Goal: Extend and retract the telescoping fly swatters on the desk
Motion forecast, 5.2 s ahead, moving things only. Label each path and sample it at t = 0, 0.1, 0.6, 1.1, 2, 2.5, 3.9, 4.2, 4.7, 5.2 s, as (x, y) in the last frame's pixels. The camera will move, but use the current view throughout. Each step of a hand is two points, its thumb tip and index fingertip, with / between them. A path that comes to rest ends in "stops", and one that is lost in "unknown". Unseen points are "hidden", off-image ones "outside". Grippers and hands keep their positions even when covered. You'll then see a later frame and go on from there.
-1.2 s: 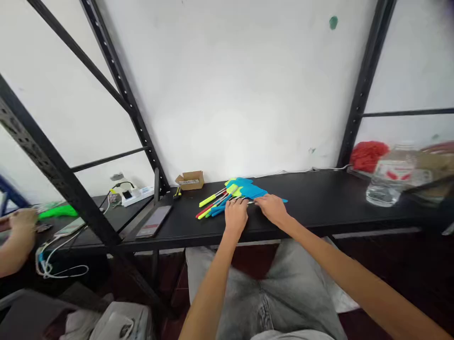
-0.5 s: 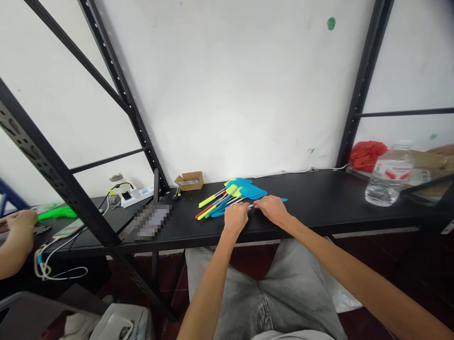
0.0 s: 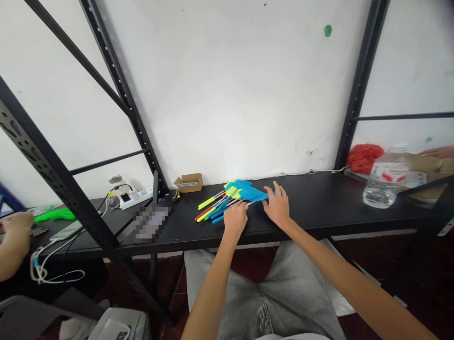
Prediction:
right hand: (266, 199)/(266, 188) (267, 199)/(270, 187) (269, 200)/(265, 197) (268, 200)/(266, 188) (262, 215)/(260, 209) stops

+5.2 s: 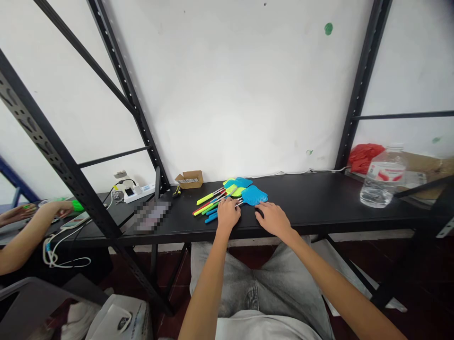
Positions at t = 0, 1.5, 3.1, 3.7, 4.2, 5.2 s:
blue telescoping fly swatter: (238, 205) (237, 203) (244, 201) (260, 203) (264, 202) (263, 207)
left hand: (236, 206)/(239, 204) (234, 206)/(232, 200) (245, 201)/(245, 197) (262, 203)/(262, 200) unknown
right hand: (257, 211)/(256, 207) (257, 212)/(256, 207) (256, 211)/(255, 204) (263, 195)/(262, 196) (267, 193)/(265, 200) (268, 195)/(264, 201)

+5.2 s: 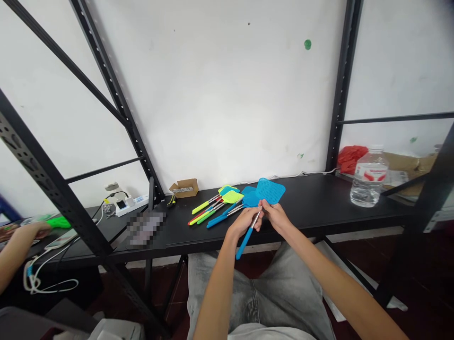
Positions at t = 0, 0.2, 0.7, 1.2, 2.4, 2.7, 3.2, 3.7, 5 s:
blue telescoping fly swatter: (258, 213) (258, 212) (256, 211) (257, 211) (266, 222) (255, 227) (265, 225) (251, 225) (272, 219)
left hand: (262, 205)/(262, 219) (262, 206)/(262, 219) (257, 206)/(259, 216) (262, 208)/(264, 218) (269, 221)/(271, 232) (259, 221)/(263, 230) (266, 226)/(267, 241) (253, 223)/(256, 237) (272, 229)/(275, 246)
right hand: (262, 201)/(259, 207) (261, 200)/(258, 206) (257, 204)/(257, 212) (259, 205)/(260, 204) (273, 191)/(272, 193) (254, 204)/(252, 210) (267, 193)/(266, 198) (247, 211)/(248, 219) (270, 191)/(270, 197)

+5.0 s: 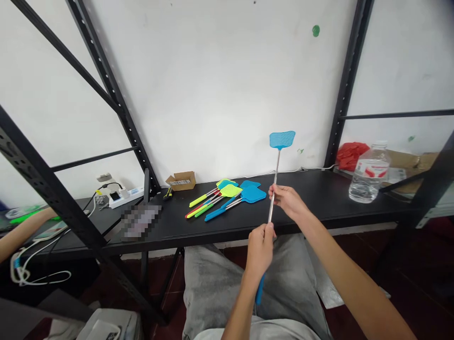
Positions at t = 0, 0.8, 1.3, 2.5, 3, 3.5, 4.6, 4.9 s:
blue telescoping fly swatter: (271, 212) (268, 211) (276, 226) (267, 235) (268, 239) (253, 231) (237, 201) (240, 203)
left hand: (271, 222)/(274, 239) (269, 223)/(270, 241) (271, 260)/(270, 282) unknown
right hand: (270, 185)/(270, 191) (268, 184)/(266, 191) (282, 177)/(282, 183) (310, 168)/(305, 175) (310, 167)/(305, 174) (260, 189)/(257, 195) (317, 174)/(307, 176) (324, 177)/(311, 175)

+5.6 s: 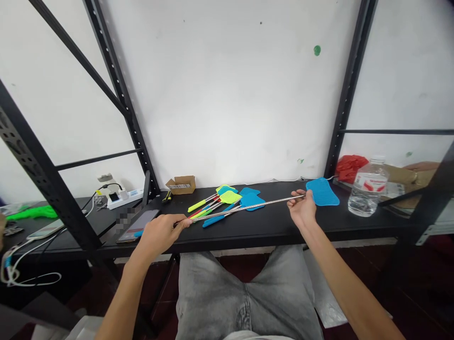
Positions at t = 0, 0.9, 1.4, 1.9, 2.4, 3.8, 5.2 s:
blue telescoping fly swatter: (243, 209) (249, 211) (269, 209) (258, 216) (249, 210) (284, 202) (282, 202)
blue telescoping fly swatter: hidden hidden hidden hidden hidden (229, 209) (246, 203)
left hand: (190, 219)/(188, 229) (224, 223)/(219, 236) (228, 226)/(225, 232) (247, 227)/(243, 242) (245, 218)/(247, 226) (216, 223)/(219, 214) (227, 222)/(233, 212)
right hand: (310, 189)/(300, 192) (292, 184)/(283, 192) (317, 183)/(305, 183) (278, 191)/(265, 196) (245, 210)/(242, 213) (287, 206)/(285, 202) (263, 200)/(258, 203)

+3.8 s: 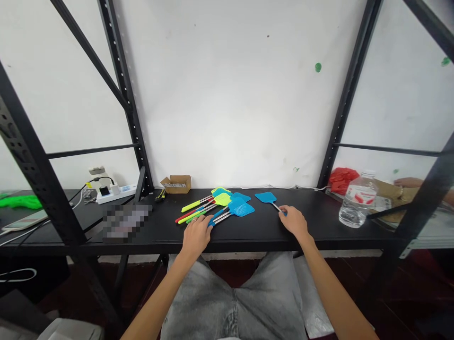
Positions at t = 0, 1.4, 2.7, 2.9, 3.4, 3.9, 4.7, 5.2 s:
blue telescoping fly swatter: (223, 212) (242, 207) (245, 228) (245, 228) (241, 229) stops
blue telescoping fly swatter: (225, 216) (229, 222) (212, 217) stops
left hand: (209, 225)/(213, 216) (221, 225)/(228, 215) (241, 239)/(236, 248) (241, 239)/(236, 248) (239, 235)/(234, 247) (238, 234)/(235, 246) (238, 234)/(236, 245) (237, 240)/(235, 246)
right hand: (281, 212)/(280, 209) (258, 205)/(253, 208) (249, 214)/(247, 224) (249, 214)/(246, 222) (242, 219)/(241, 223) (242, 219)/(241, 223) (243, 218)/(241, 221) (243, 215)/(241, 219)

